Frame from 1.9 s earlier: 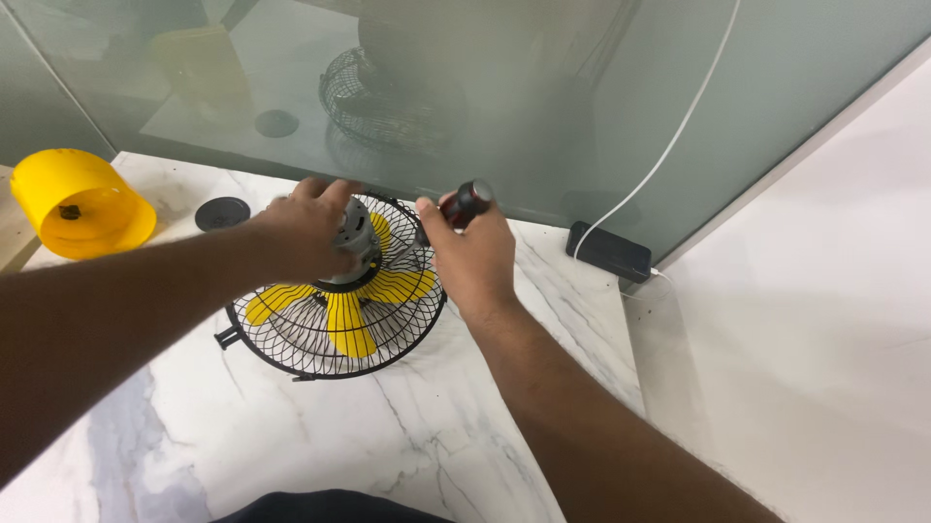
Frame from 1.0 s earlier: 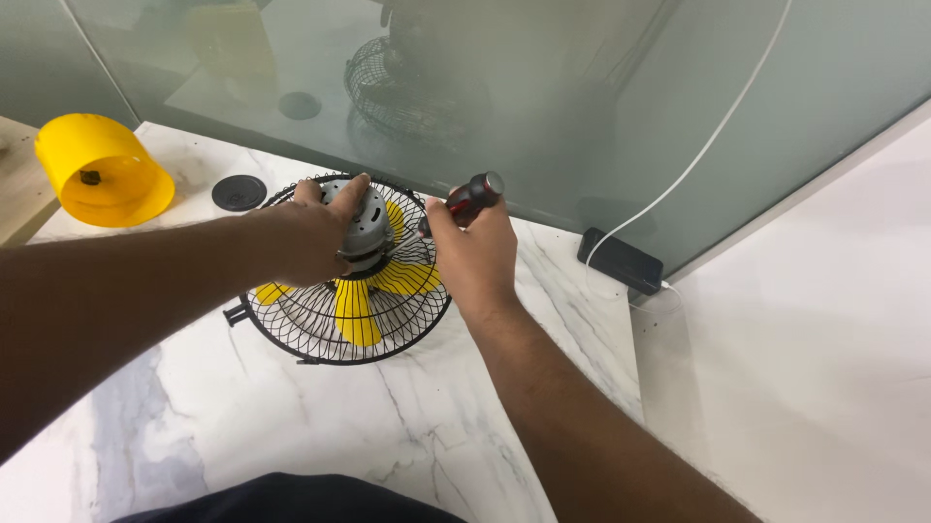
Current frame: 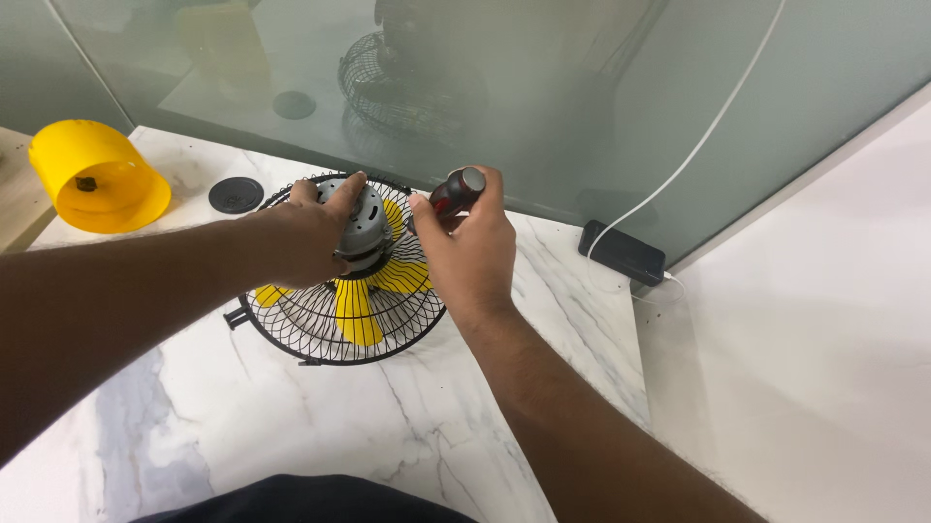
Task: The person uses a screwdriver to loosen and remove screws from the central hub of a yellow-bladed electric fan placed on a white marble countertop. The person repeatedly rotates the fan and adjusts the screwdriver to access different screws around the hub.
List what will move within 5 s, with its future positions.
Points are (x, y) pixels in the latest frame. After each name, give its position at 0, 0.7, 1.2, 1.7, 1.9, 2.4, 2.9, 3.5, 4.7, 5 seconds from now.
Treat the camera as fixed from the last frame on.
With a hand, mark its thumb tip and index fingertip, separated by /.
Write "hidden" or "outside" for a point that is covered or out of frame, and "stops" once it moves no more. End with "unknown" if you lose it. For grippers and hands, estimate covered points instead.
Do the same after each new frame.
black and red screwdriver: (436, 211) (434, 211) (426, 211) (428, 216) (426, 211) (429, 203) (430, 214) (436, 206) (423, 213) (417, 211)
right hand: (419, 202)/(453, 183) (418, 195)/(451, 166) (416, 192)/(436, 172) (422, 182)/(451, 174) (420, 198)/(449, 163) (419, 199)/(452, 166) (417, 200)/(453, 181) (422, 178)/(461, 170) (408, 212)/(432, 177) (389, 209)/(425, 173)

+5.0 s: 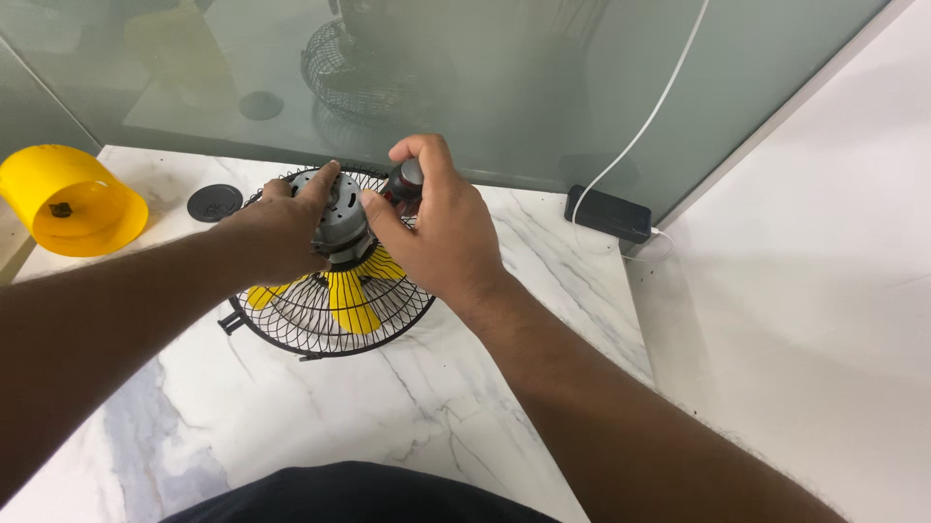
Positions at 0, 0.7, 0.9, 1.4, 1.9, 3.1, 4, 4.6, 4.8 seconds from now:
black and red screwdriver: (396, 196) (398, 191) (398, 191) (399, 192) (410, 151) (396, 152) stops
left hand: (330, 272)/(331, 163) (341, 259)/(300, 157) (331, 244)/(300, 203) (334, 255)/(293, 210) (334, 256)/(274, 217) (269, 214)/(275, 216) (239, 199)/(248, 202) (337, 246)/(306, 172) (338, 248)/(302, 168)
right hand: (367, 197)/(398, 156) (375, 190)/(407, 161) (378, 191)/(408, 162) (383, 180)/(412, 161) (406, 117)/(439, 100) (387, 126)/(420, 109) (383, 124)/(416, 107) (390, 149)/(419, 92) (392, 142)/(425, 95)

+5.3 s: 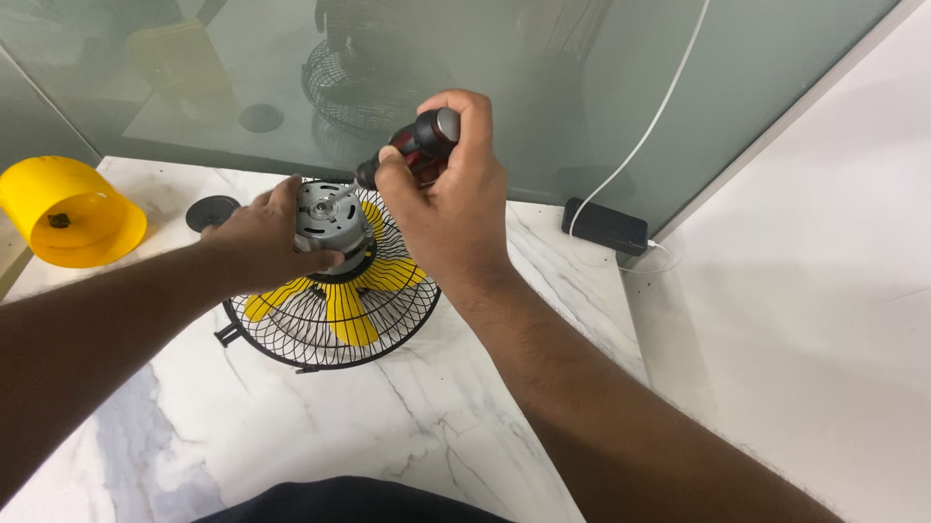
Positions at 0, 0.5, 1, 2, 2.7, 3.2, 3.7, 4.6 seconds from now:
black and red screwdriver: (393, 160) (387, 160) (390, 158) (407, 155) (405, 150) (408, 151) (427, 151) (429, 162)
left hand: (340, 264)/(289, 182) (342, 261)/(307, 178) stops
right hand: (389, 155)/(426, 109) (382, 152)/(418, 108) (379, 149)/(415, 102) (397, 148)/(437, 96) (394, 133)/(439, 85) (395, 130)/(450, 88) (423, 123)/(468, 95) (437, 130)/(469, 108)

